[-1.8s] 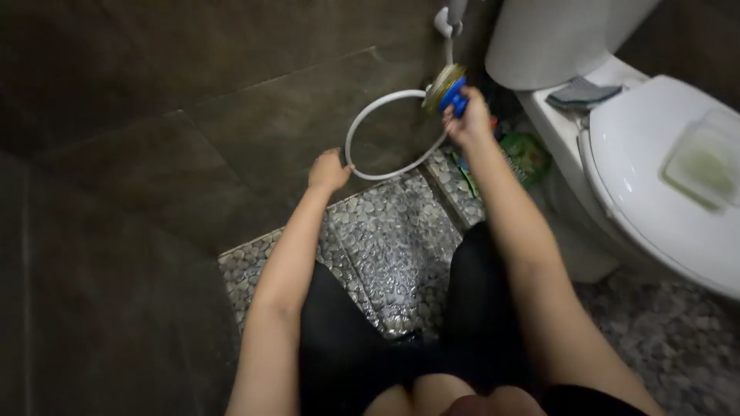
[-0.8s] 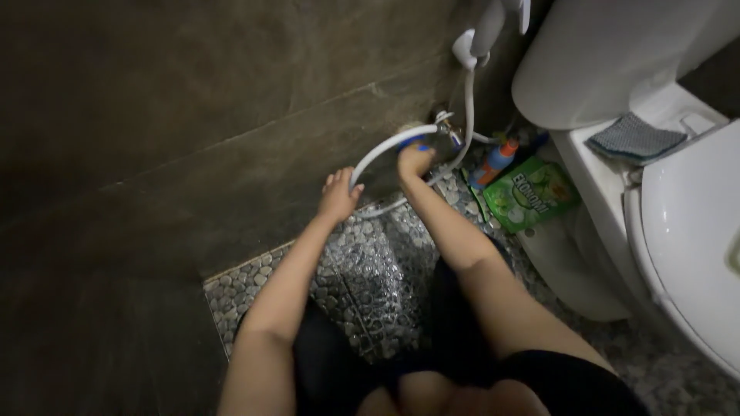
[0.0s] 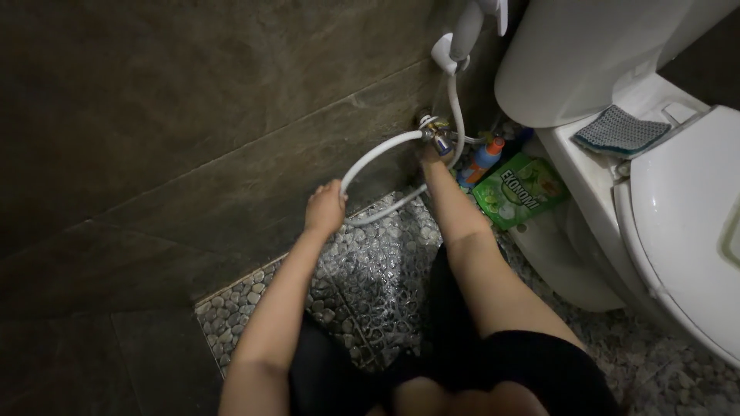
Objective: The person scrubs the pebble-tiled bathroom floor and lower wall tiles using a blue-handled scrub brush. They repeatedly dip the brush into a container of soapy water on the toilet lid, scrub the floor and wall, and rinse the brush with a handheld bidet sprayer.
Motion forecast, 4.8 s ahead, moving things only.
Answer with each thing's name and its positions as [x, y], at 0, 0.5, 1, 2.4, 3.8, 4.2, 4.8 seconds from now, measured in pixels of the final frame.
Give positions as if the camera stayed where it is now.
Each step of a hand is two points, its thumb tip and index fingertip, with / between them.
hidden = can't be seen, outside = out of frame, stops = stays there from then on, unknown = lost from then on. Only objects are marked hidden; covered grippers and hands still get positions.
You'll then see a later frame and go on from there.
blue-handled scrub brush: [394, 153] [384, 163] [369, 175] [370, 190] [378, 177] [391, 178] [449, 177]
white bidet hose: [365, 220] [363, 225] [355, 200] [349, 196] [329, 207] [333, 211] [348, 197]
left hand: [344, 193]/[339, 187] [345, 197]/[340, 188] [346, 213]/[326, 179] [342, 224]/[337, 207] [309, 203]/[313, 213] [311, 209]/[310, 219] [327, 202]/[324, 208]
right hand: [428, 130]/[428, 139] [398, 152]/[402, 156] [382, 167]/[376, 174] [377, 181]/[371, 183] [390, 172]/[382, 181] [401, 169]/[394, 175] [460, 178]/[460, 182]

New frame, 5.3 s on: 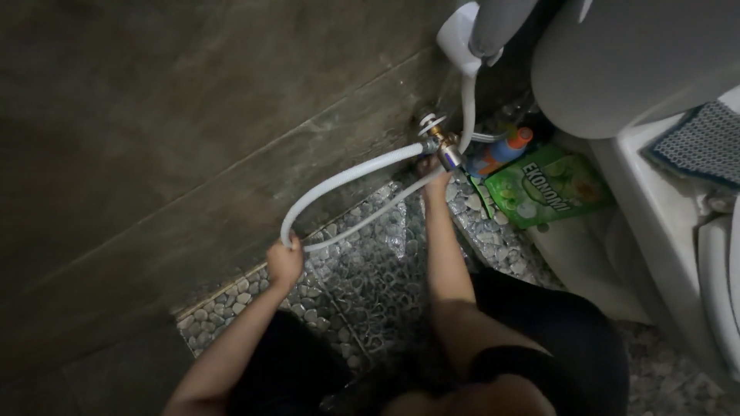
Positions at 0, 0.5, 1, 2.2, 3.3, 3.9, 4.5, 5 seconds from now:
blue-handled scrub brush: [430, 165] [431, 163] [411, 170] [311, 220] [322, 201] [304, 219] [289, 210] [296, 225]
white bidet hose: [326, 243] [329, 232] [327, 232] [328, 208] stops
left hand: [296, 234]/[294, 240] [305, 230]/[302, 238] [302, 232]/[299, 237] [279, 263]/[274, 245] [260, 265]/[263, 261] [265, 271]/[266, 269] [302, 206]/[302, 209] [305, 214]/[297, 218]
right hand: [431, 149]/[432, 154] [426, 154]/[430, 155] [415, 156]/[416, 160] [323, 206]/[315, 210] [331, 192]/[324, 200] [313, 206]/[304, 211] [312, 207]/[299, 208] [349, 226]/[342, 230]

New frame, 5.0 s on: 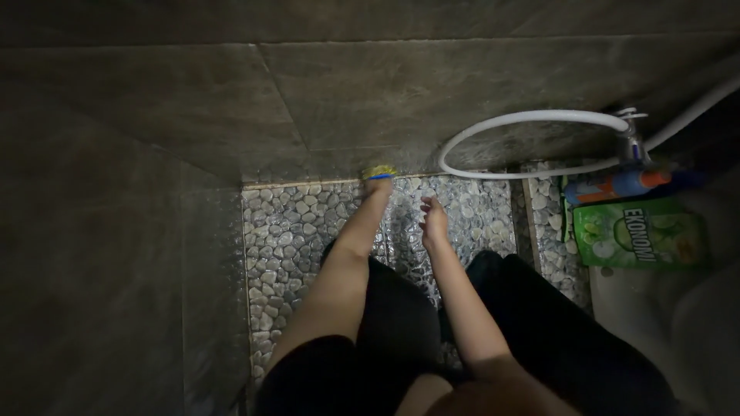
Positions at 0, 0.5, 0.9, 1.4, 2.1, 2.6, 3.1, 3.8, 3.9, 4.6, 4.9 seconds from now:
blue-handled scrub brush: [380, 174] [324, 173] [367, 167] [343, 165] [327, 166] [342, 169] [360, 154] [397, 148] [395, 154] [459, 162] [641, 188]
left hand: [395, 169]/[384, 169] [334, 166]/[327, 169] [377, 160]/[370, 161] [359, 159]/[353, 159] [337, 172]/[331, 169] [353, 171]/[352, 168] [371, 163]/[370, 157] [407, 159]/[407, 155] [405, 162]/[406, 157] [468, 178]/[471, 179] [626, 208]/[622, 199]
right hand: [433, 199]/[421, 200] [425, 190]/[414, 190] [417, 190]/[408, 191] [419, 185]/[410, 185] [415, 187]/[407, 186] [413, 190]/[406, 188] [418, 184]/[410, 181] [430, 185]/[422, 182] [432, 184]/[424, 181] [463, 187]/[471, 174] [652, 231]/[649, 207]

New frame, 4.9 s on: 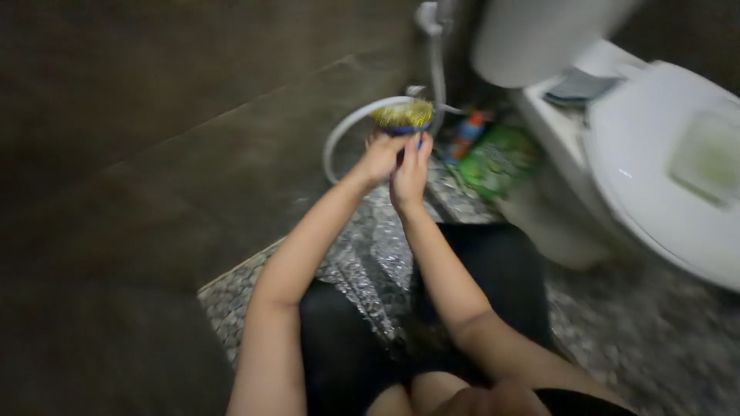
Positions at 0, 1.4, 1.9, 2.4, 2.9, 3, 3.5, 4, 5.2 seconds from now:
blue-handled scrub brush: [404, 120] [690, 160] [732, 152] [724, 142] [725, 96] [679, 66] [306, 18] outside [137, 20]
left hand: [408, 136]/[411, 133] [605, 203]/[596, 163] [600, 196]/[587, 154] [589, 189]/[573, 145] [509, 160]/[490, 120] [463, 151]/[441, 115] [257, 176]/[219, 156] [187, 193]/[126, 178] [172, 195]/[98, 190]
right hand: [416, 139]/[415, 128] [712, 144]/[730, 146] outside outside outside/[738, 81] [701, 67]/[682, 59] outside/[328, 5] outside [135, 38]/[132, 28]

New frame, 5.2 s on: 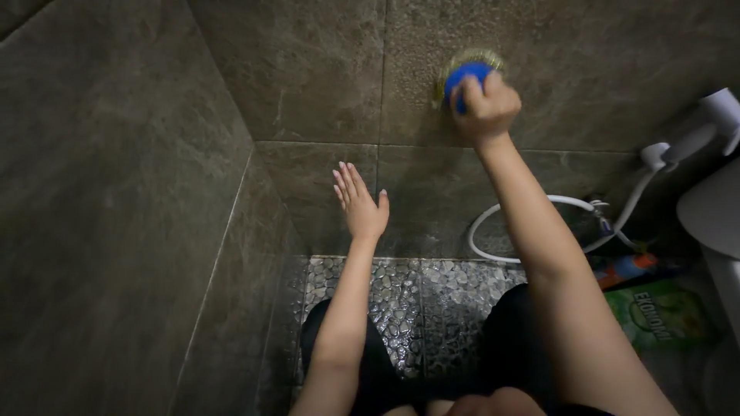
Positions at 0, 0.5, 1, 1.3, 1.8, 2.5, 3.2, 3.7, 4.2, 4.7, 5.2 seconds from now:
blue-handled scrub brush: [471, 81] [454, 114] [462, 136] [401, 151] [407, 156] [473, 155] [556, 134] [549, 95] [518, 73] [556, 49] [623, 34]
left hand: [383, 192]/[347, 165] [375, 193]/[345, 163] [377, 193]/[350, 162] [369, 194]/[346, 164] [361, 198]/[347, 160] [394, 196]/[388, 158] [415, 199]/[400, 160] [420, 194]/[404, 157] [424, 196]/[407, 157] [427, 201]/[410, 161] [432, 201]/[415, 161]
right hand: [458, 89]/[465, 85] [442, 119]/[446, 118] [453, 141]/[453, 142] [395, 159]/[394, 162] [400, 164]/[399, 166] [462, 162]/[464, 160] [555, 130]/[568, 128] [537, 96]/[546, 97] [505, 82]/[515, 78] [563, 55]/[578, 49] [638, 16]/[655, 23]

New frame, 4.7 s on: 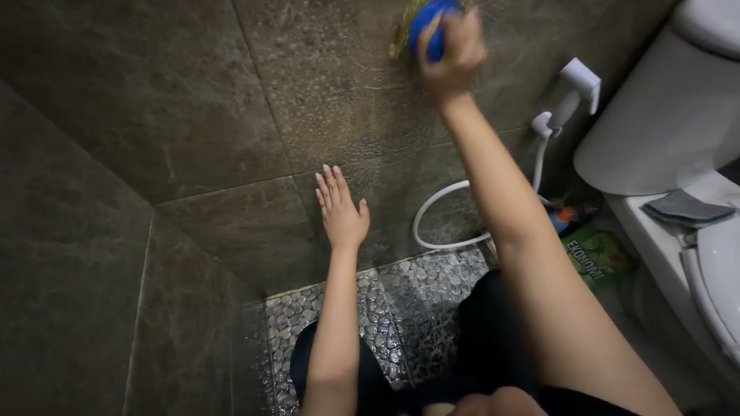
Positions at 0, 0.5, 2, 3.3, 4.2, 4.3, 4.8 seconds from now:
blue-handled scrub brush: [430, 27] outside [544, 104] outside [656, 11] [662, 13] [604, 112]
left hand: [362, 201]/[332, 168] [366, 200]/[337, 167] [369, 199]/[338, 164] [389, 181]/[354, 153] [396, 185]/[367, 154] stops
right hand: [439, 31]/[450, 22] outside [553, 98]/[559, 100] outside unknown

